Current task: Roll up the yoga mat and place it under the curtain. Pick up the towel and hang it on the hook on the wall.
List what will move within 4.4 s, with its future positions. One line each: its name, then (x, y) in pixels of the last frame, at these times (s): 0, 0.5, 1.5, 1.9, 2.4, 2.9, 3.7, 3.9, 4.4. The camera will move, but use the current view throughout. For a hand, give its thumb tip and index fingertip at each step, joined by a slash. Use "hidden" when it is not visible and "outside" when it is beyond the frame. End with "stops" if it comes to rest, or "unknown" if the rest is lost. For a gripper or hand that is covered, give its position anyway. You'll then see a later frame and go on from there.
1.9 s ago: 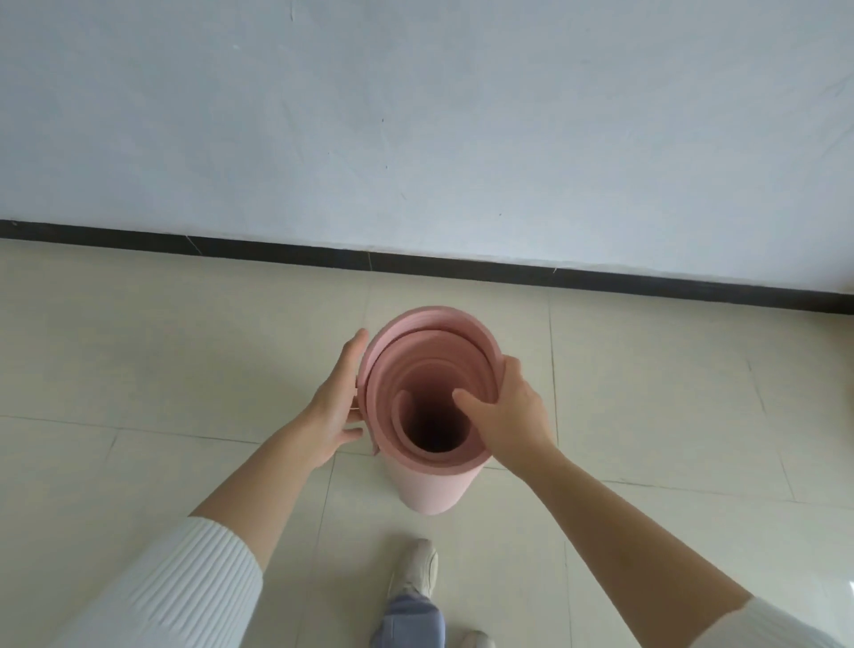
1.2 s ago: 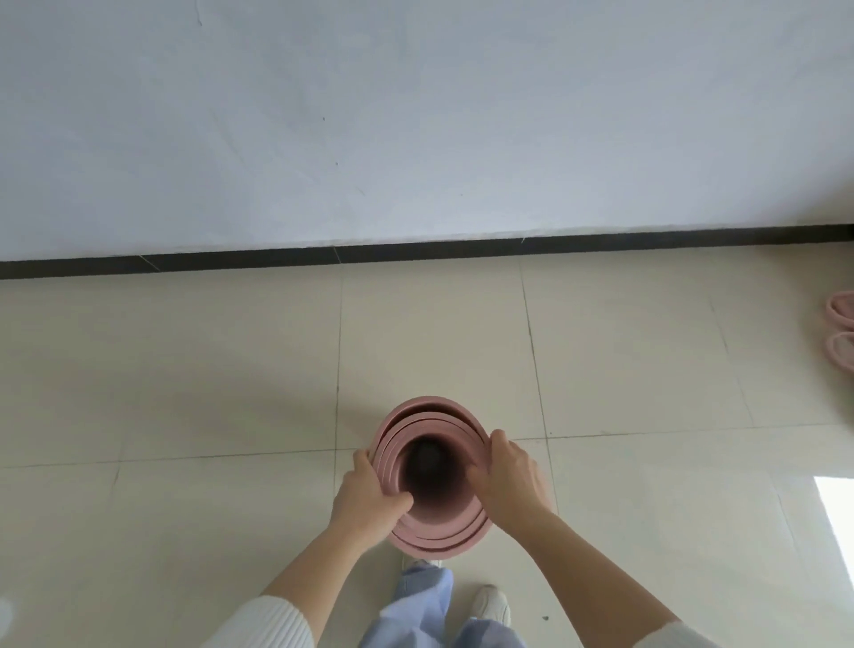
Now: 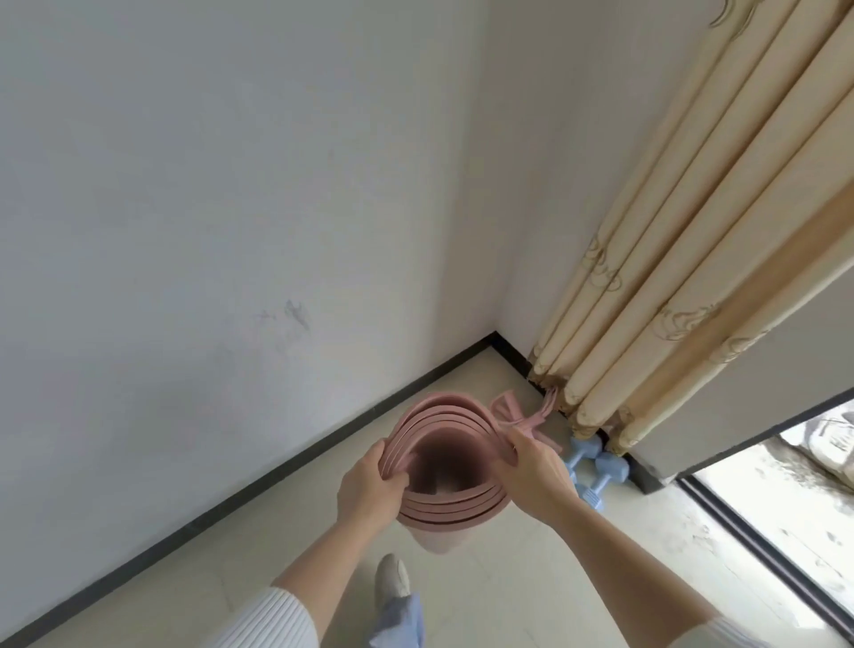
pink rolled yoga mat: (447, 468) (488, 356) (515, 325) (513, 318) stops
left hand: (404, 470)/(395, 442) (474, 308)/(467, 298) (512, 264)/(509, 263) (517, 267)/(507, 260) (458, 279)/(449, 270) (204, 528)/(173, 502) unknown
right hand: (495, 449)/(495, 449) (536, 302)/(536, 305) (550, 270)/(552, 271) (539, 278)/(544, 259) (482, 278)/(481, 272) (271, 453)/(258, 427) unknown

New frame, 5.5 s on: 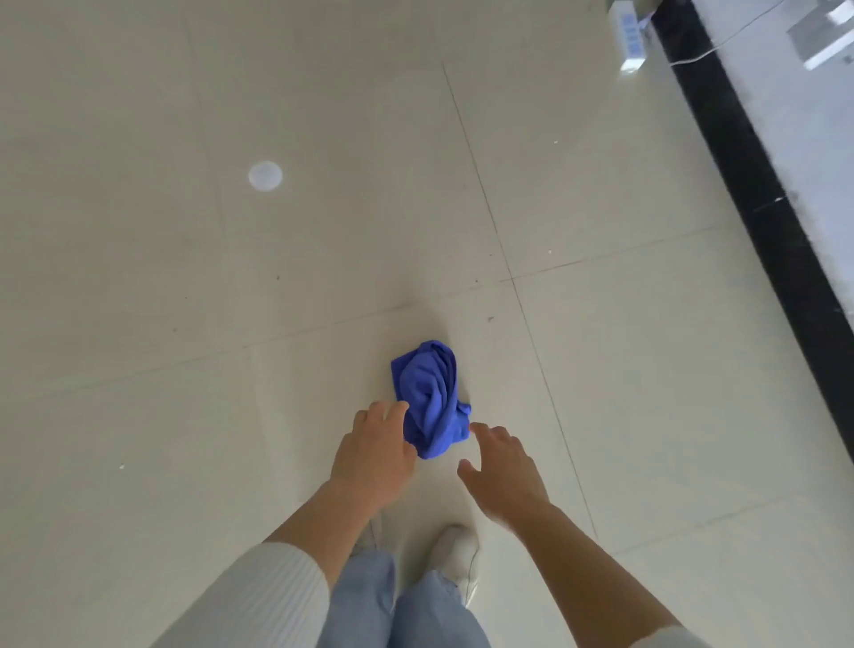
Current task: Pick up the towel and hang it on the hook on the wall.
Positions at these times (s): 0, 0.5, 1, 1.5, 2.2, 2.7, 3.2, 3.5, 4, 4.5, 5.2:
blue towel: (430, 397) (429, 397) (674, 416) hidden hidden hidden hidden hidden hidden hidden hidden
left hand: (402, 435)/(403, 394) (414, 384)/(411, 388) (573, 368)/(565, 398) unknown
right hand: (465, 457)/(470, 421) (454, 415)/(456, 415) (838, 533)/outside unknown

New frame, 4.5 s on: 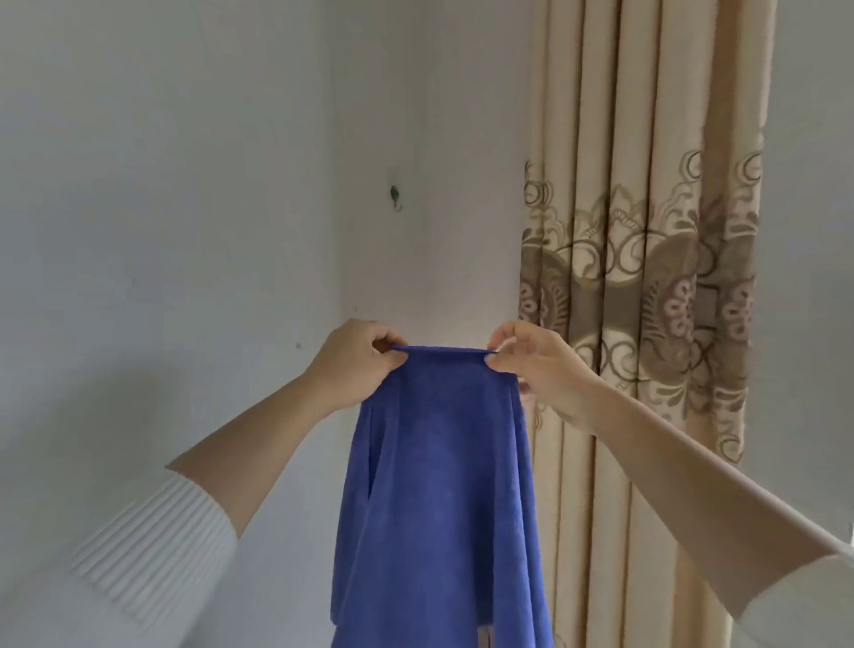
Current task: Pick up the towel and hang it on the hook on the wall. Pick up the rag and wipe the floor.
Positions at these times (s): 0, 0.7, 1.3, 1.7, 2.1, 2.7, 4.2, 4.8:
blue towel: (440, 494) (442, 317) (417, 280) (423, 290) (428, 304) (443, 323) hidden hidden
left hand: (403, 350)/(415, 354) (384, 247)/(402, 245) (383, 209)/(380, 204) (390, 246)/(401, 224) (395, 315)/(406, 294) (288, 441)/(294, 401) unknown
right hand: (488, 362)/(489, 355) (472, 245)/(453, 232) (423, 211)/(412, 197) (422, 235)/(408, 238) (419, 281)/(408, 264) (345, 375)/(337, 352) unknown

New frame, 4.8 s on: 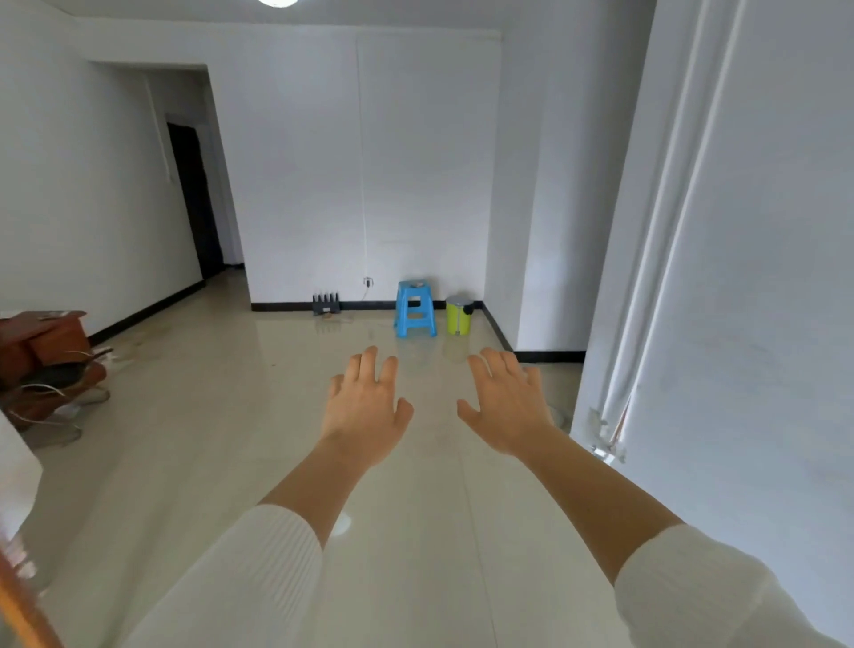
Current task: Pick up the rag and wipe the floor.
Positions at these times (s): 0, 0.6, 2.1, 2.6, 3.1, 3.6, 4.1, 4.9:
small pale gray rag: (416, 283) (416, 283) (416, 283) (416, 283) (416, 283) (415, 286) (413, 268) (382, 245)
left hand: (404, 395)/(393, 355) (385, 278)/(379, 262) (387, 234)/(383, 230) (400, 243)/(397, 242) (405, 270)/(402, 271) (410, 288)/(406, 291) (404, 275)/(403, 274) (373, 252)/(364, 250)
right hand: (458, 398)/(470, 361) (401, 281)/(409, 264) (402, 236)/(407, 232) (416, 244)/(420, 243) (418, 266)/(420, 267) (419, 285)/(420, 285) (414, 270)/(415, 268) (378, 243)/(381, 240)

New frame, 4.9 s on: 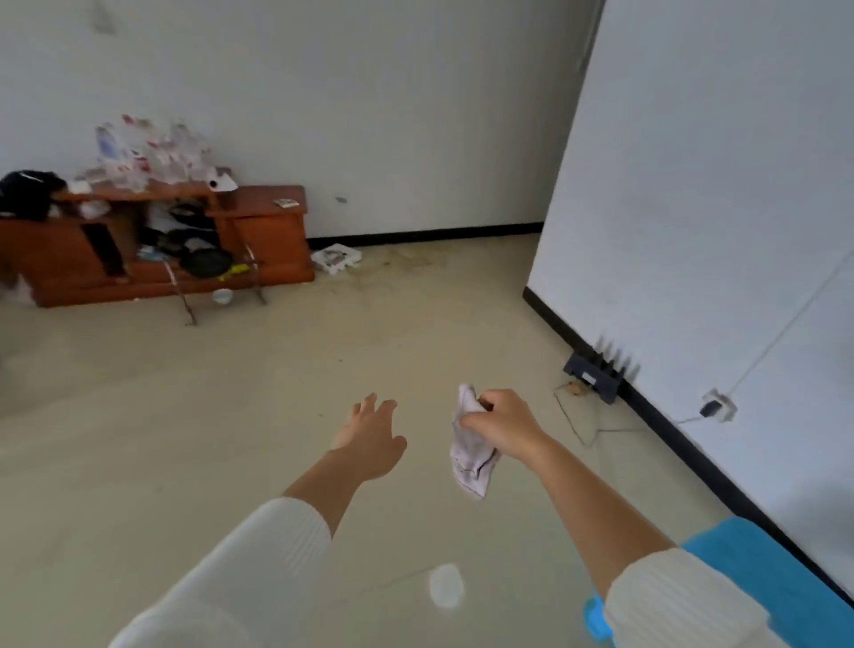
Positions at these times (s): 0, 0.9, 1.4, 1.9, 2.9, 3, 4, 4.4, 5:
small pale gray rag: (472, 444) outside outside hidden hidden hidden hidden hidden hidden
left hand: (399, 432)/(393, 394) outside unknown
right hand: (467, 418)/(490, 416) outside outside unknown

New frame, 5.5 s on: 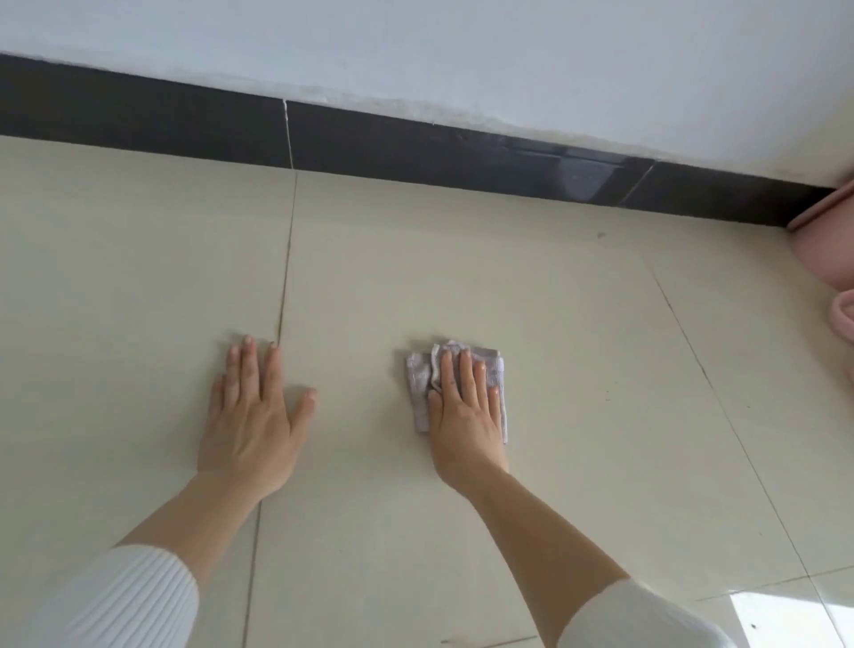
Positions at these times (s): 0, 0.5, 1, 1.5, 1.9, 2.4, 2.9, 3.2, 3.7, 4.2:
small pale gray rag: (456, 387) (505, 280) (417, 314) (391, 269) (523, 306) (405, 477) (538, 403) (376, 535) (532, 385) (403, 412)
left hand: (309, 393)/(267, 354) (302, 389)/(266, 345) (304, 388)/(266, 346) (303, 390)/(267, 346) (302, 387)/(267, 343) (306, 416)/(269, 368) (265, 564)/(223, 486) (265, 575)/(219, 492) (242, 584)/(191, 499) (225, 456)/(182, 408)
right hand: (440, 389)/(450, 347) (489, 282)/(504, 261) (420, 323)/(411, 292) (384, 281)/(384, 254) (516, 320)/(531, 288) (420, 507)/(405, 470) (523, 420)/(539, 387) (397, 589)/(372, 533) (508, 403)/(524, 369) (440, 440)/(402, 408)

